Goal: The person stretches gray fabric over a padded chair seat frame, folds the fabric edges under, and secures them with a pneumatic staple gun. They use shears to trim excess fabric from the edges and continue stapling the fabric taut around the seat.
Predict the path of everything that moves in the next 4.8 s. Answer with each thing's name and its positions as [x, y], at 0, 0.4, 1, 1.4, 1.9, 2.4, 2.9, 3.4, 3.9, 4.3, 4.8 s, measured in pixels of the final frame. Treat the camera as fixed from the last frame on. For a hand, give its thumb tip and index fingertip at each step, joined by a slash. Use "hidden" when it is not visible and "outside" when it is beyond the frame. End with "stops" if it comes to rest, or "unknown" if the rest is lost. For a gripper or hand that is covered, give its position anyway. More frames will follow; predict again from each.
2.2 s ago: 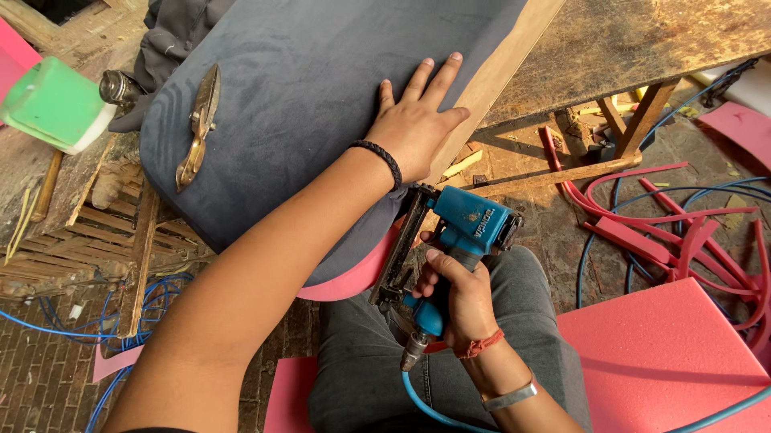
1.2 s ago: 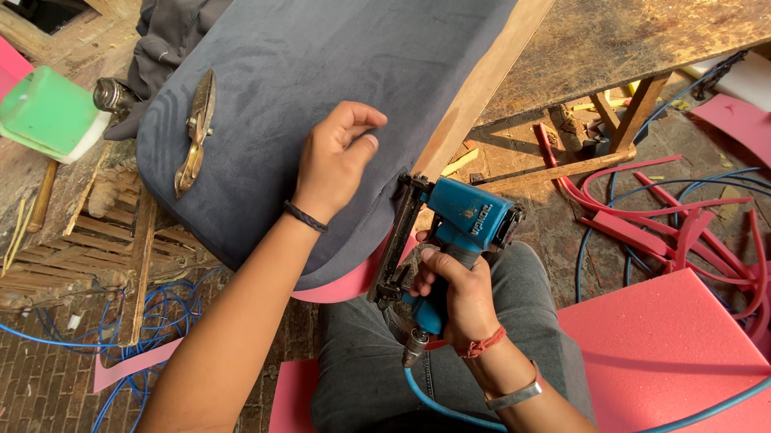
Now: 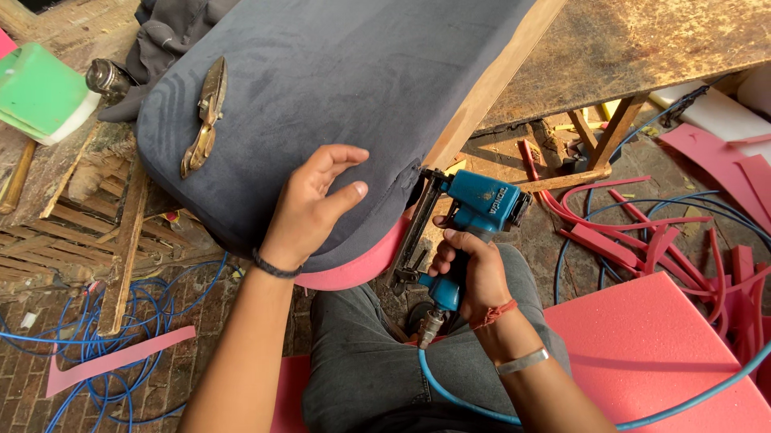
blue pneumatic staple gun: [472, 224] [471, 236] [452, 243] [455, 244] [448, 243] [492, 227] [438, 48] [280, 4] stops
padded chair seat with gray fabric: [331, 106] [328, 105] [322, 110] [321, 111] [316, 115] [339, 88] [403, 7] [427, 13] [434, 21] [444, 29] [428, 29]
left hand: [361, 188]/[364, 159] [319, 229]/[324, 216] [317, 246]/[324, 219] [317, 247]/[325, 220] [321, 249]/[324, 222] [336, 256]/[301, 213] [502, 159]/[505, 124] [251, 99]/[219, 80] [267, 55]/[283, 65] [280, 50]/[293, 53] [282, 82]/[285, 62]
right hand: [450, 233]/[438, 223] [458, 248]/[444, 235] [447, 255]/[435, 241] [452, 255]/[441, 242] [448, 252]/[437, 241] [495, 249]/[480, 234] [522, 122]/[527, 49] [370, 147]/[369, 100] [382, 163]/[384, 127] [383, 178]/[387, 136] [470, 145]/[471, 122]

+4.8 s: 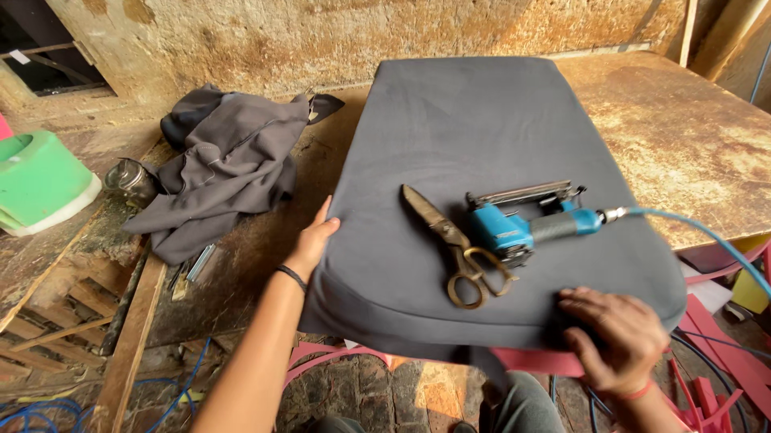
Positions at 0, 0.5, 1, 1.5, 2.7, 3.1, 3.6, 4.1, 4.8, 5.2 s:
padded chair seat with gray fabric: [482, 198] [481, 187] [572, 208] [607, 257] [593, 251] [581, 236] [576, 232] [582, 252] [593, 305] [588, 262]
left hand: [335, 220]/[334, 199] [361, 210]/[372, 210] [488, 254]/[485, 262] [562, 409]/[560, 405] [532, 351]/[550, 329] [542, 333]/[558, 331] [555, 336]/[562, 331] [548, 327]/[561, 319] [573, 372]/[554, 347] [561, 354]/[538, 349]
right hand: [573, 325]/[573, 305] [589, 270]/[586, 263] [734, 286]/[743, 262] [714, 377]/[727, 342] [622, 358]/[628, 348] [615, 364]/[612, 354] [619, 355]/[603, 348] [586, 377]/[613, 356] [579, 378]/[596, 373] [583, 406]/[585, 385]

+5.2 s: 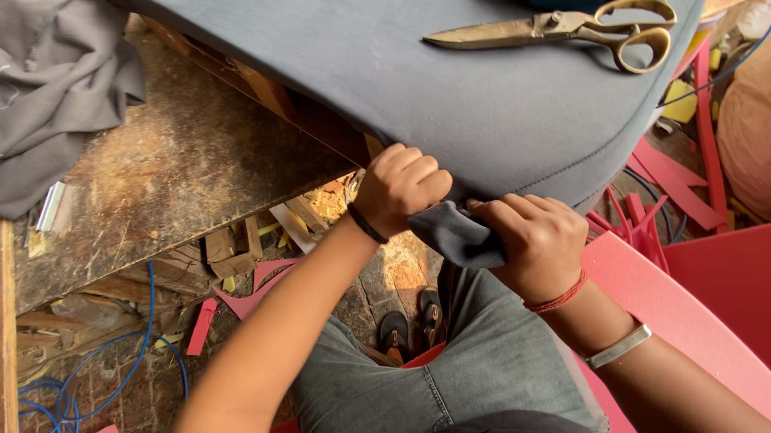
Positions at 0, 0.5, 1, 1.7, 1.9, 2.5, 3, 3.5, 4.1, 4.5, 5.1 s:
blue pneumatic staple gun: [560, 4] [560, 4] [560, 4] outside outside [489, 264] [483, 258] [482, 257] [477, 254] [479, 255] [432, 227]
padded chair seat with gray fabric: [464, 66] outside outside [456, 34] [454, 44] [437, 48] [421, 36] [413, 28] [416, 29] [414, 31] [421, 34]
left hand: [451, 184]/[427, 186] [455, 188]/[438, 205] [449, 180]/[442, 189] [449, 176]/[437, 190] [452, 177]/[431, 191] [450, 178]/[439, 181] [389, 142]/[384, 135] [359, 98]/[350, 106] [345, 111]/[349, 130] [390, 134]/[381, 168] [406, 137]/[398, 164]
right hand: [474, 229]/[473, 208] [462, 220]/[465, 206] outside outside [668, 128]/[706, 42] [495, 304]/[493, 233] [495, 297]/[493, 229] [488, 296]/[490, 228] [485, 290]/[485, 230] [489, 291]/[488, 228] [444, 270]/[452, 218]

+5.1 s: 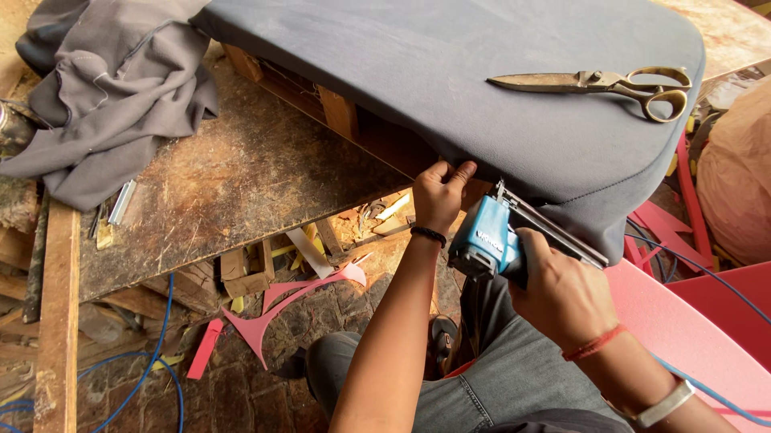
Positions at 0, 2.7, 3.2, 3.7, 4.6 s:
blue pneumatic staple gun: [501, 238] [476, 114] [472, 118] [493, 118] [458, 112]
padded chair seat with gray fabric: [494, 78] [533, 106] [533, 106] [533, 106] [487, 78]
right hand: [513, 277]/[522, 230] [476, 154]/[485, 93] [481, 157]/[487, 100] [541, 155]/[547, 134] [504, 240]/[542, 213]

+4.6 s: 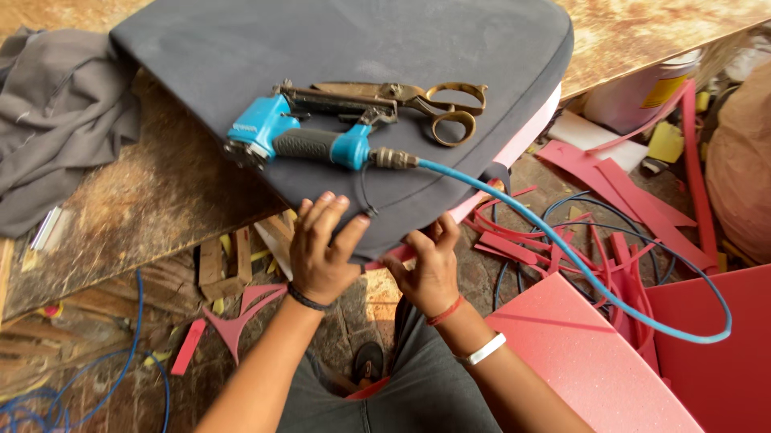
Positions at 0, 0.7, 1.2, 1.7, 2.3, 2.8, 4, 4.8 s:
blue pneumatic staple gun: [299, 132] [299, 132] [299, 132] [299, 132] [299, 132] [299, 132] [419, 287] [439, 294]
padded chair seat with gray fabric: [355, 84] [367, 106] [369, 114] [356, 93] [357, 96] [341, 74] [364, 112] [359, 109]
left hand: [367, 234]/[367, 218] [377, 239]/[369, 217] [369, 279]/[374, 268] [383, 262]/[388, 250] [386, 257]/[383, 247] [360, 259]/[362, 253] [350, 258]/[356, 249] [373, 265]/[383, 250]
right hand: [390, 256]/[411, 230] [422, 224]/[418, 212] [403, 267]/[386, 257] [420, 256]/[407, 246] [401, 236]/[410, 243] [358, 239]/[348, 228] [433, 318]/[421, 262] [435, 312]/[443, 267]

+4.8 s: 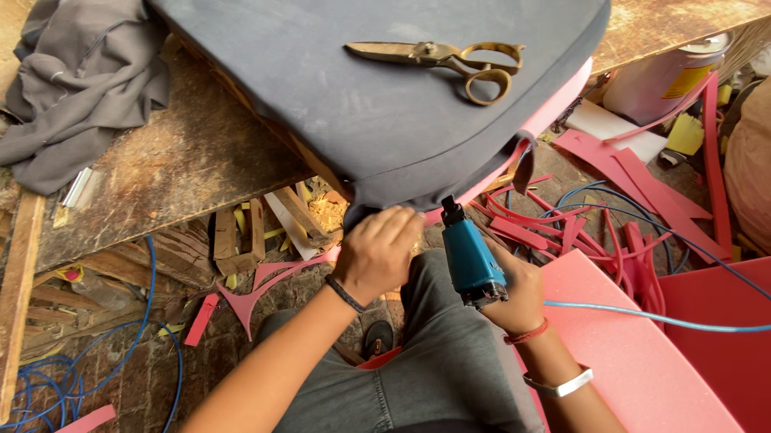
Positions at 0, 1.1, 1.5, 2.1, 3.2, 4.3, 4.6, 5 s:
blue pneumatic staple gun: [475, 259] [514, 244] [482, 211] [477, 214] [521, 187] [544, 162] [551, 177] [530, 29]
padded chair seat with gray fabric: [398, 72] [421, 91] [421, 88] [420, 84] [411, 75] [404, 77] [405, 70] [380, 54]
left hand: [408, 229]/[418, 214] [423, 196]/[432, 193] [432, 210]/[436, 207] [428, 227]/[433, 219] [455, 231]/[453, 204] [477, 211]/[469, 197] [478, 215]/[473, 204] [460, 241]/[466, 231]
right hand: [468, 279]/[478, 234] [483, 270]/[488, 265] [464, 243]/[468, 231] [467, 245]/[471, 236] [498, 207]/[498, 188] [521, 183]/[514, 170] [531, 196]/[523, 177] [517, 76]/[540, 8]

